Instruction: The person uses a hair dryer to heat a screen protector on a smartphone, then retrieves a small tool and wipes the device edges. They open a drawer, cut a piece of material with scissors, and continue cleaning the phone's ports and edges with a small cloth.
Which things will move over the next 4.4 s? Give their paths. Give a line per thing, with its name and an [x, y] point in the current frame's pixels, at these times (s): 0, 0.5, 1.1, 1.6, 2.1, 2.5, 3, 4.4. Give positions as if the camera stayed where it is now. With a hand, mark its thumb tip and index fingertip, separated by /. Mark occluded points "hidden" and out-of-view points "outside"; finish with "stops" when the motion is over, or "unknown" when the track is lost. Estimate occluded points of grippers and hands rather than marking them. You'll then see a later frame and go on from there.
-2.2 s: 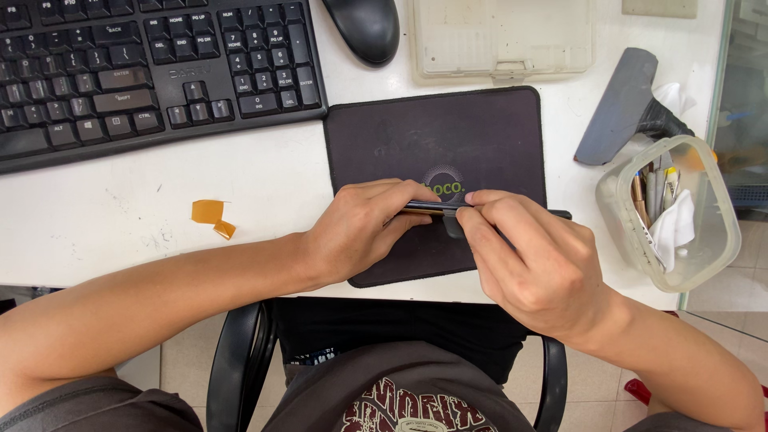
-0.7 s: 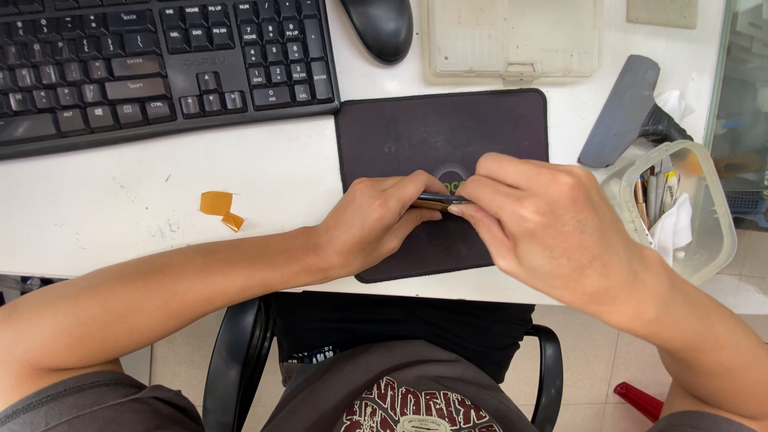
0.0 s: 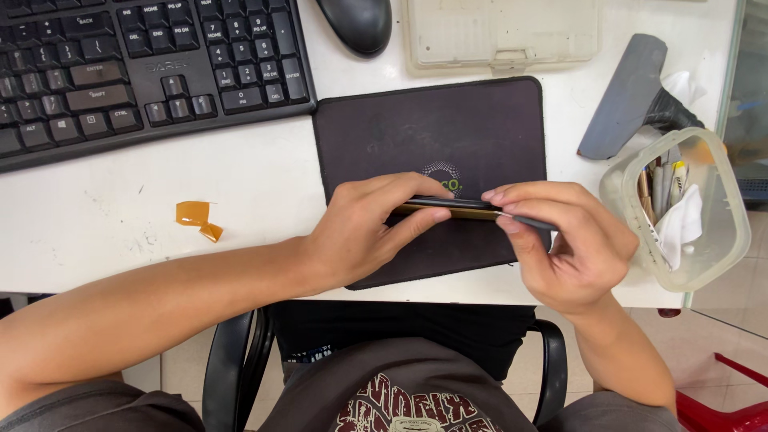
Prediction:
smartphone with amber tape: [470, 210] [435, 187] [416, 163] [457, 198] [486, 187] [487, 191] [483, 192] [393, 128]
small black VTECH pry tool: [528, 221] [539, 182] [554, 176] [539, 207] [481, 214] [469, 209] [464, 208] [533, 155]
white cleaning cloth: [678, 228] [678, 228] [678, 228] [678, 228] [678, 228] [678, 228] [678, 228] outside
left hand: [444, 218]/[444, 196] [410, 163]/[414, 157] [398, 195]/[408, 133] [423, 207]/[437, 177] [429, 201]/[442, 156] [426, 199]/[446, 159] [427, 193]/[445, 156] [463, 260]/[494, 227]
right hand: [499, 207]/[512, 201] [517, 175]/[529, 165] [540, 189]/[569, 148] [544, 199]/[568, 186] [490, 207]/[501, 200] [475, 209]/[485, 193] [473, 202]/[474, 191] outside

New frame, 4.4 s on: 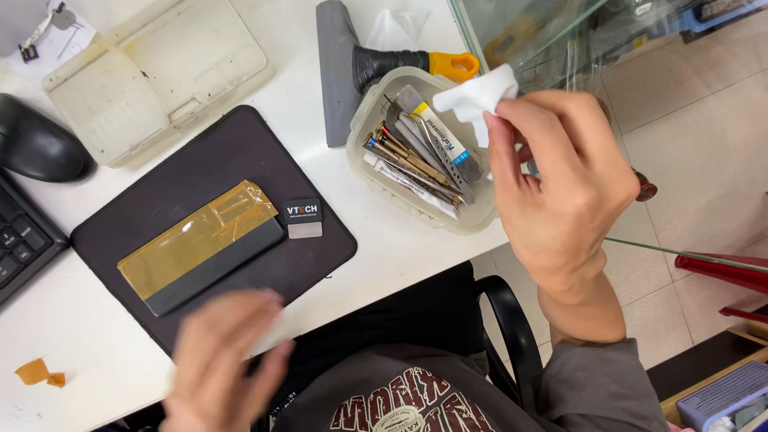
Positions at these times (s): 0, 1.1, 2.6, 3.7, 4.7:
white desk drawer: hidden [372, 401] [389, 420] stops
black electric shaver: hidden [380, 327] [436, 385] outside outside
ornate gold case: hidden [407, 250] [407, 250] [405, 268] [407, 287]
plastic bag of white wipes: hidden [273, 366] [273, 366] [280, 420] [385, 380]
left hand: [285, 343]/[273, 312] outside [325, 375]/[330, 335] outside outside/[361, 385]
right hand: [488, 115]/[498, 102] [465, 352]/[455, 329] [461, 362]/[438, 309] [420, 337]/[394, 287] [423, 347]/[399, 303]

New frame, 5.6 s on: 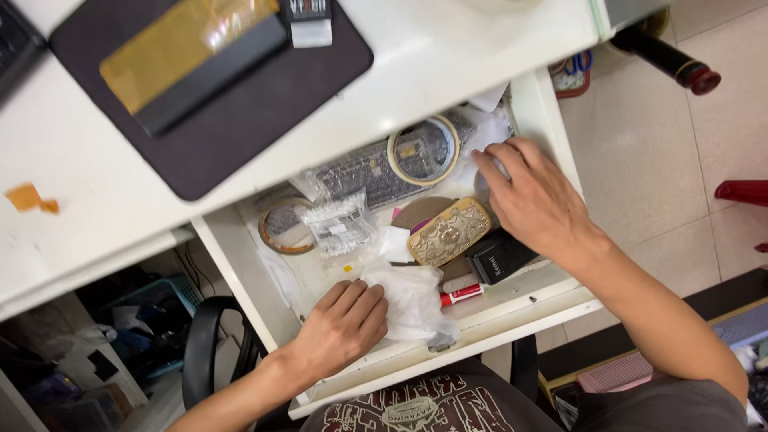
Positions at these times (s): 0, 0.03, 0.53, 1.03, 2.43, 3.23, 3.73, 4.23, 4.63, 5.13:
ornate gold case: [449, 232] [449, 232] [449, 232] [449, 232] [453, 271] [459, 278] stops
bubble-wrapped phone part: [374, 172] [374, 172] [374, 172] [374, 172] hidden [327, 323] stops
cream masking tape roll: [422, 150] [422, 150] [422, 150] [422, 150] hidden [474, 185] stops
brown tape roll: [289, 224] [289, 224] [289, 224] [289, 224] [289, 224] [289, 224] [310, 249] [336, 279] [362, 310] [360, 321]
white SUPER printed card: hidden hidden [287, 243] [287, 243] [287, 243] [287, 243] [270, 238] [307, 275] [308, 222] [308, 224]
left hand: [377, 320]/[381, 300] [379, 325]/[382, 305] [375, 340]/[371, 328] [376, 344]/[369, 329] unknown
right hand: [496, 190]/[481, 156] [495, 194]/[481, 160] [511, 226]/[502, 202] [511, 276]/[503, 256] [443, 257]/[432, 234] [472, 388]/[452, 323] [300, 229]/[271, 204] [318, 263]/[293, 244] [323, 231]/[287, 201] [311, 237]/[287, 188]

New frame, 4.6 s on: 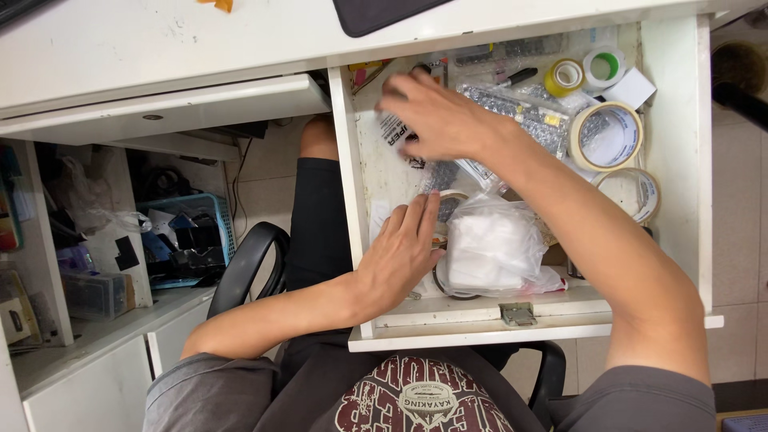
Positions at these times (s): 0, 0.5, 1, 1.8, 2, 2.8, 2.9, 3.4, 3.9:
white desk drawer: [526, 198] [526, 198] [508, 196] [617, 7] stops
white SUPER printed card: [404, 130] [403, 132] [467, 112] [593, 85] [664, 49] [559, 24] [558, 20] outside outside
blue-handled scissors: [675, 93] [675, 93] [675, 93] [675, 93] [675, 93] hidden hidden hidden [749, 277]
left hand: [434, 254]/[429, 191] [439, 256]/[436, 190] [434, 319]/[462, 296] [536, 103]/[535, 78] [638, 54]/[622, 63] [563, 32]/[543, 53] [562, 27]/[542, 44] outside outside
right hand: [409, 148]/[389, 105] [395, 152]/[392, 93] [436, 126]/[457, 31] [590, 80]/outside outside [685, 86]/[692, 79] [683, 88]/[692, 79] [691, 122]/[703, 108] [747, 288]/[726, 250]

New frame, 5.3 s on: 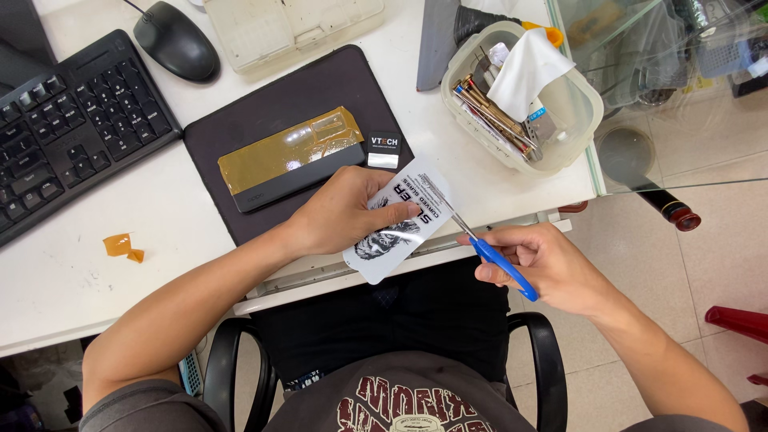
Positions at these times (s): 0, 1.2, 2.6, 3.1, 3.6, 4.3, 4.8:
smartphone with amber tape: [292, 158] [292, 158] [292, 158] [292, 158] [292, 158] [266, 140] [261, 154]
white SUPER printed card: [396, 223] [395, 218] [582, 191] [592, 188] [571, 197] [589, 206] [603, 238]
blue-handled scissors: [480, 244] [466, 216] [602, 186] [585, 192] [569, 198] [566, 213] [566, 213]
left hand: [415, 212]/[419, 206] [418, 205]/[419, 208] [469, 306]/[469, 296] [475, 318]/[479, 300] [312, 222]/[304, 195] [271, 186]/[235, 117] [255, 192]/[224, 135]
right hand: [479, 272]/[463, 243] [450, 238]/[453, 235] [605, 181]/[608, 182] [587, 176]/[605, 177] [589, 181]/[592, 189] [596, 209]/[598, 206] [544, 249]/[547, 246]

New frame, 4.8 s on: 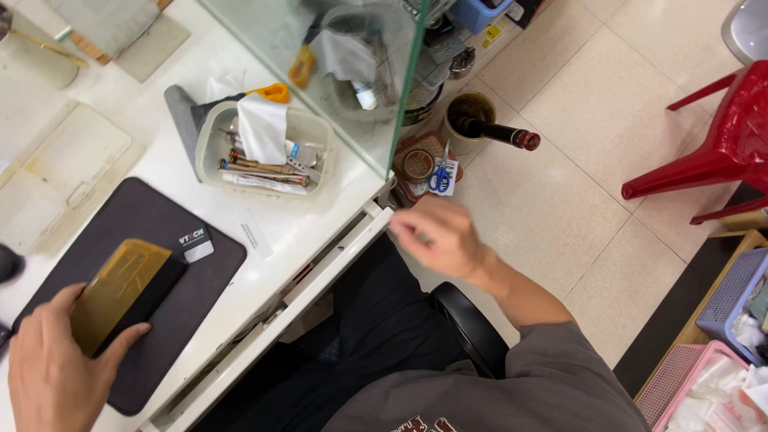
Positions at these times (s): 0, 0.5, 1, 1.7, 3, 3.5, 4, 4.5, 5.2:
smartphone with amber tape: [125, 295] [127, 305] [144, 302] [152, 317] [131, 306] [136, 301] [140, 301] stops
small black VTECH pry tool: [196, 244] [196, 244] [196, 244] [202, 270] [125, 285] [107, 299] [99, 299] [100, 301] [76, 308]
thin white card strip: [254, 236] hidden hidden hidden hidden [144, 267] hidden hidden hidden
left hand: [141, 328]/[74, 302] [132, 337]/[73, 312] [147, 328]/[93, 309] [155, 333]/[104, 315] [160, 324]/[82, 321] [151, 324]/[110, 309] [143, 324]/[117, 308] [147, 322]/[120, 310] [154, 321]/[126, 315]
right hand: [391, 226]/[390, 223] [240, 252]/[224, 239] [256, 247]/[238, 226] [237, 269]/[203, 248] [154, 265]/[119, 271] [148, 277]/[121, 284] [145, 282]/[124, 284] [148, 285]/[124, 286] [122, 281]/[95, 287]

